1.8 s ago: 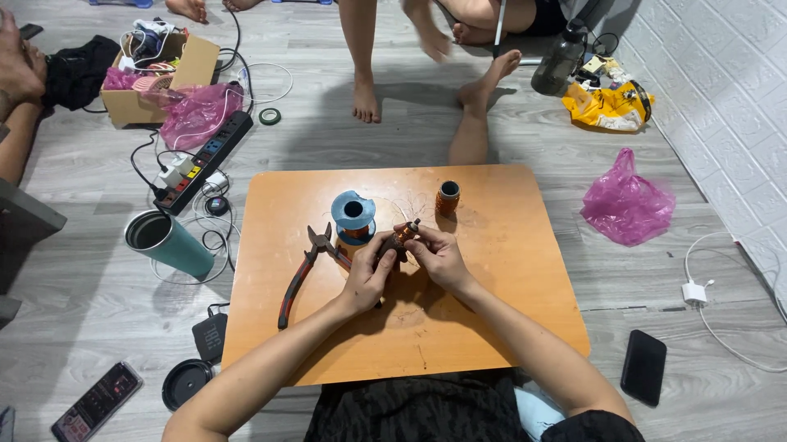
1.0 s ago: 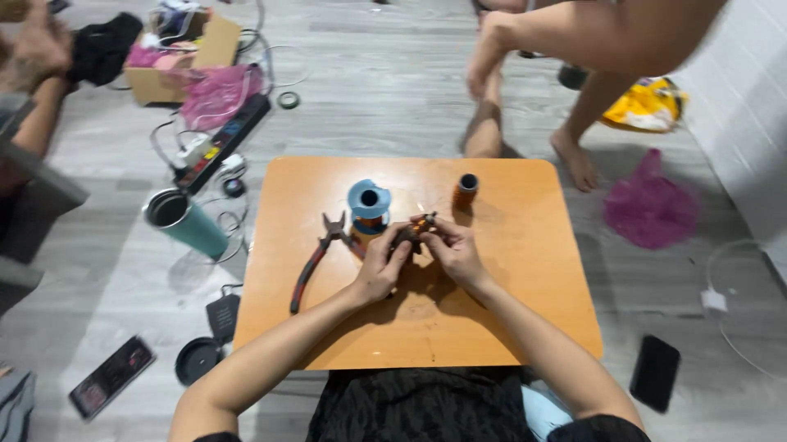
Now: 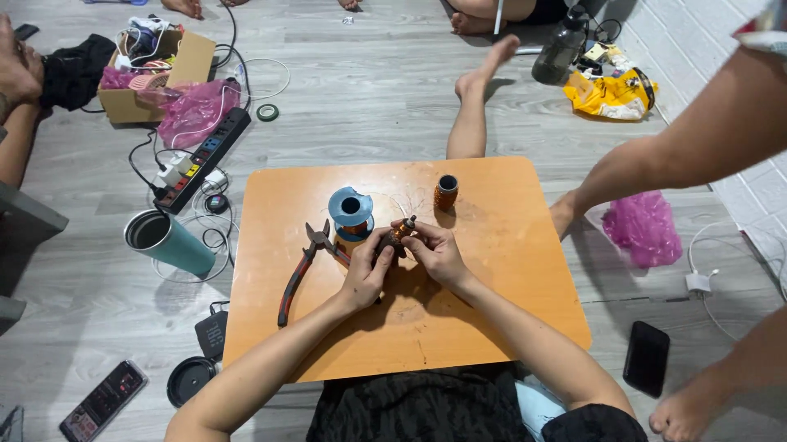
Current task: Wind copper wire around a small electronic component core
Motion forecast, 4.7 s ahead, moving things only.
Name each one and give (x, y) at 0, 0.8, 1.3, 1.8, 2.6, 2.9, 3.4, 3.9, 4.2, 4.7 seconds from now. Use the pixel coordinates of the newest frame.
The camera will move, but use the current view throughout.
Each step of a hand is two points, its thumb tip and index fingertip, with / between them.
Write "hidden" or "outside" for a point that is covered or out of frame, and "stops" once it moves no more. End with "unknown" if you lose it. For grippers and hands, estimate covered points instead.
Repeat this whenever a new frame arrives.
left hand: (388, 243)/(404, 233) (389, 243)/(405, 231) (391, 243)/(406, 230) (391, 244)/(405, 232) (389, 242)/(399, 225) (379, 239)/(392, 221) (400, 251)/(390, 234) (389, 243)/(397, 227) (386, 244)/(401, 238) (402, 254)/(392, 232)
right hand: (399, 236)/(393, 216) (400, 238)/(394, 219) (403, 237)/(397, 218) (399, 237)/(395, 216) (405, 237)/(397, 218) (400, 241)/(392, 220) (403, 237)/(397, 217) (398, 237)/(391, 218) (392, 246)/(388, 238) (396, 239)/(392, 230)

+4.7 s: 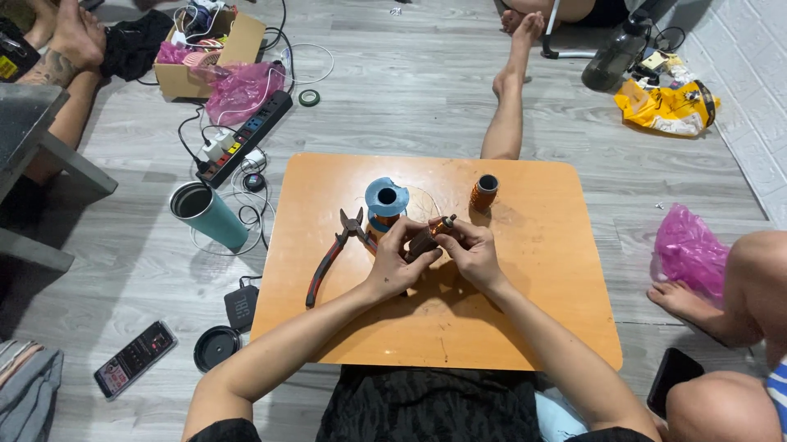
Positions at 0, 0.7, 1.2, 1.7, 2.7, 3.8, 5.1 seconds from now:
left hand: (438, 250)/(429, 227) (419, 237)/(438, 241) (436, 248)/(425, 224) (429, 237)/(428, 227) (422, 237)/(425, 221) (433, 239)/(434, 225) (437, 245)/(430, 226)

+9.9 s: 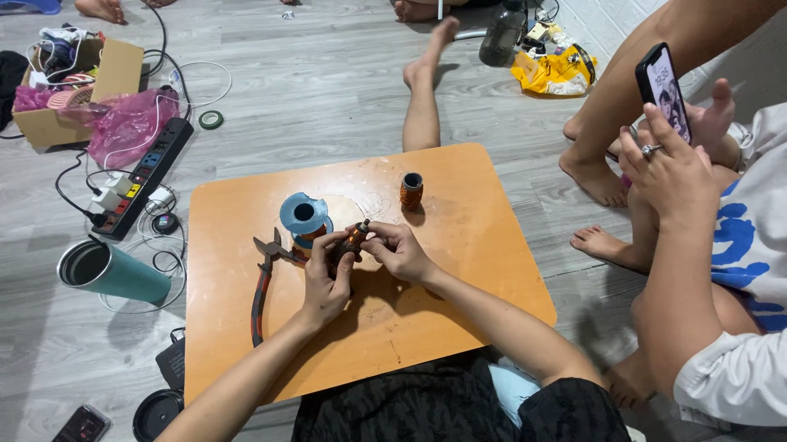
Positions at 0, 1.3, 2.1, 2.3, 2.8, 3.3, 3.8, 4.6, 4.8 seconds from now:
left hand: (351, 250)/(349, 232) (349, 250)/(348, 233) (344, 248)/(345, 232) (344, 248)/(344, 232) (344, 248)/(345, 232) (348, 247)/(347, 229) (349, 248)/(349, 231) (347, 247)/(347, 233) (367, 256)/(349, 233)

